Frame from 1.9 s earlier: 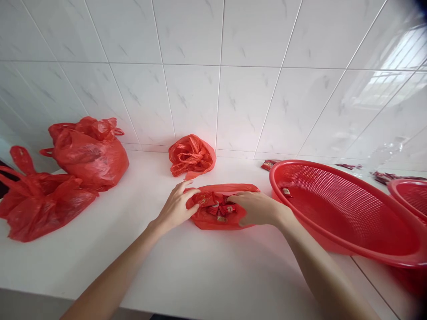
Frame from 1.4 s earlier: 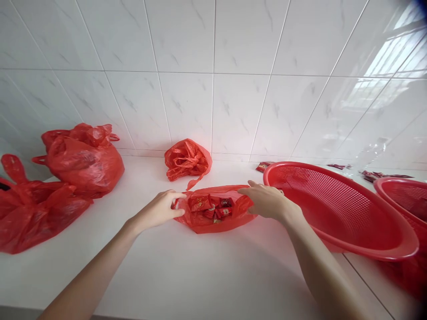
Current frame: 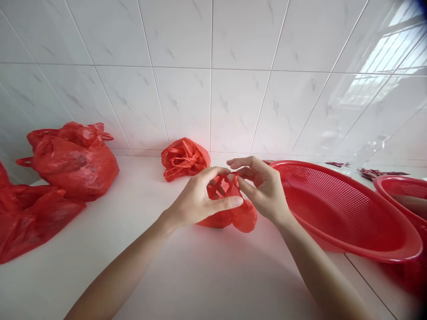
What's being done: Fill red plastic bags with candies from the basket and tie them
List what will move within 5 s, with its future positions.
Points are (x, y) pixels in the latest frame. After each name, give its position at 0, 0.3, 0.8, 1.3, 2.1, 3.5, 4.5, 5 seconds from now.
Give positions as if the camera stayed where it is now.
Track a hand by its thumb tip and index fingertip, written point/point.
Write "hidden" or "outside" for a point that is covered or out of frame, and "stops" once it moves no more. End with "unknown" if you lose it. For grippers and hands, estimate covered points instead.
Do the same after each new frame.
red plastic bag: (228, 206) (217, 201) (212, 194) (217, 197) (220, 198) (214, 198) (212, 206) (212, 212)
left hand: (239, 196)/(235, 176) (219, 167)/(217, 169) (191, 156)/(185, 137) (185, 185)/(186, 161) (204, 205)/(207, 192) (194, 166)/(197, 161) (191, 162)/(193, 166) (216, 173)/(209, 177)
right hand: (236, 176)/(233, 170) (219, 198)/(222, 159) (242, 160)/(233, 167) (239, 164)/(235, 168) (240, 165)/(236, 168) (244, 166)/(243, 173) (231, 170)/(226, 176) (219, 191)/(222, 200)

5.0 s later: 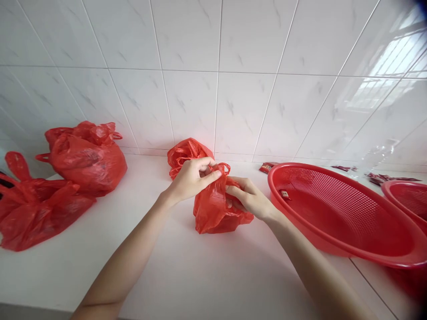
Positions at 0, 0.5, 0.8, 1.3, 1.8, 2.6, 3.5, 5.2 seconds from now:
red plastic bag: (218, 209) (218, 213) (215, 215) (208, 214) (215, 208) (211, 196) (212, 217) hidden
left hand: (223, 172)/(216, 176) (229, 187)/(211, 199) (224, 190)/(218, 197) unknown
right hand: (225, 189)/(228, 198) (232, 192)/(222, 187) (231, 191)/(219, 181) (228, 186)/(220, 183) (238, 201)/(233, 204) (240, 173)/(238, 175) (215, 193)/(212, 196) (239, 189)/(231, 178)

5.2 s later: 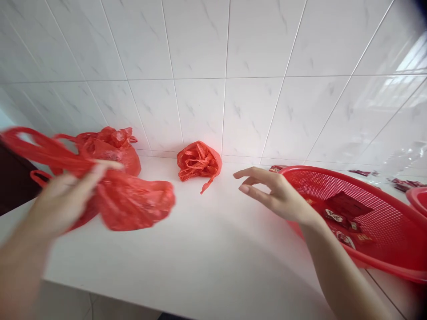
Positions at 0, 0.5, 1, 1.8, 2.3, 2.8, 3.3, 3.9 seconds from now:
red plastic bag: hidden hidden (22, 214) (27, 209) (34, 201) (34, 201) hidden hidden
red plastic bag: hidden hidden hidden (200, 159) (194, 156) (220, 168) (229, 181) (227, 157)
right hand: (242, 189)/(234, 179) (252, 192)/(244, 186) (243, 198)/(236, 194) (243, 224)/(232, 212) (241, 222)/(232, 211) (232, 179)/(232, 160) (235, 185)/(228, 172) (273, 160)/(268, 154)

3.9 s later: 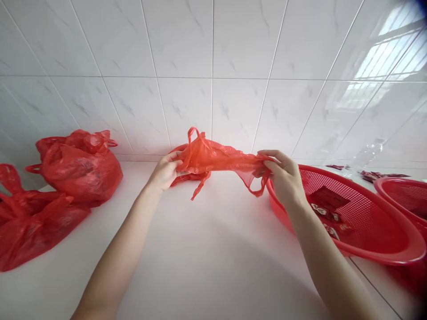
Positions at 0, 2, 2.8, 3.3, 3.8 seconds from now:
red plastic bag: (219, 160) (219, 206) stops
left hand: (186, 165)/(189, 157) (206, 209)/(218, 189) (215, 209)/(222, 212) (202, 219)/(204, 206) (210, 214)/(216, 206)
right hand: (266, 161)/(260, 155) (238, 202)/(232, 211) (238, 207)/(243, 217) (248, 215)/(242, 208) (239, 207)/(240, 208)

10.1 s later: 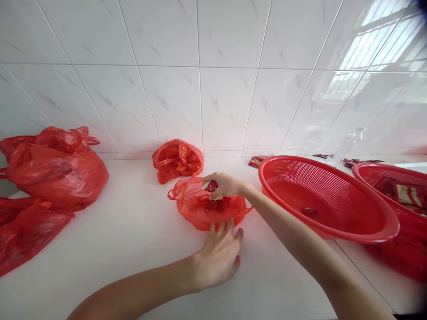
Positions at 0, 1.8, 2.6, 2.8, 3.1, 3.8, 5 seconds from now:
red plastic bag: (209, 206) (209, 210) (212, 206) (213, 209) (209, 209) (209, 204) (184, 198)
handful of wrapped candies: (213, 193) (212, 208) (212, 208) (212, 208) (208, 208) (205, 210) hidden
left hand: (239, 255)/(240, 233) (244, 262)/(243, 247) (220, 224)/(220, 222) (203, 212)/(197, 215) (186, 201)/(186, 202) (172, 189)/(175, 186) (173, 156)/(172, 148)

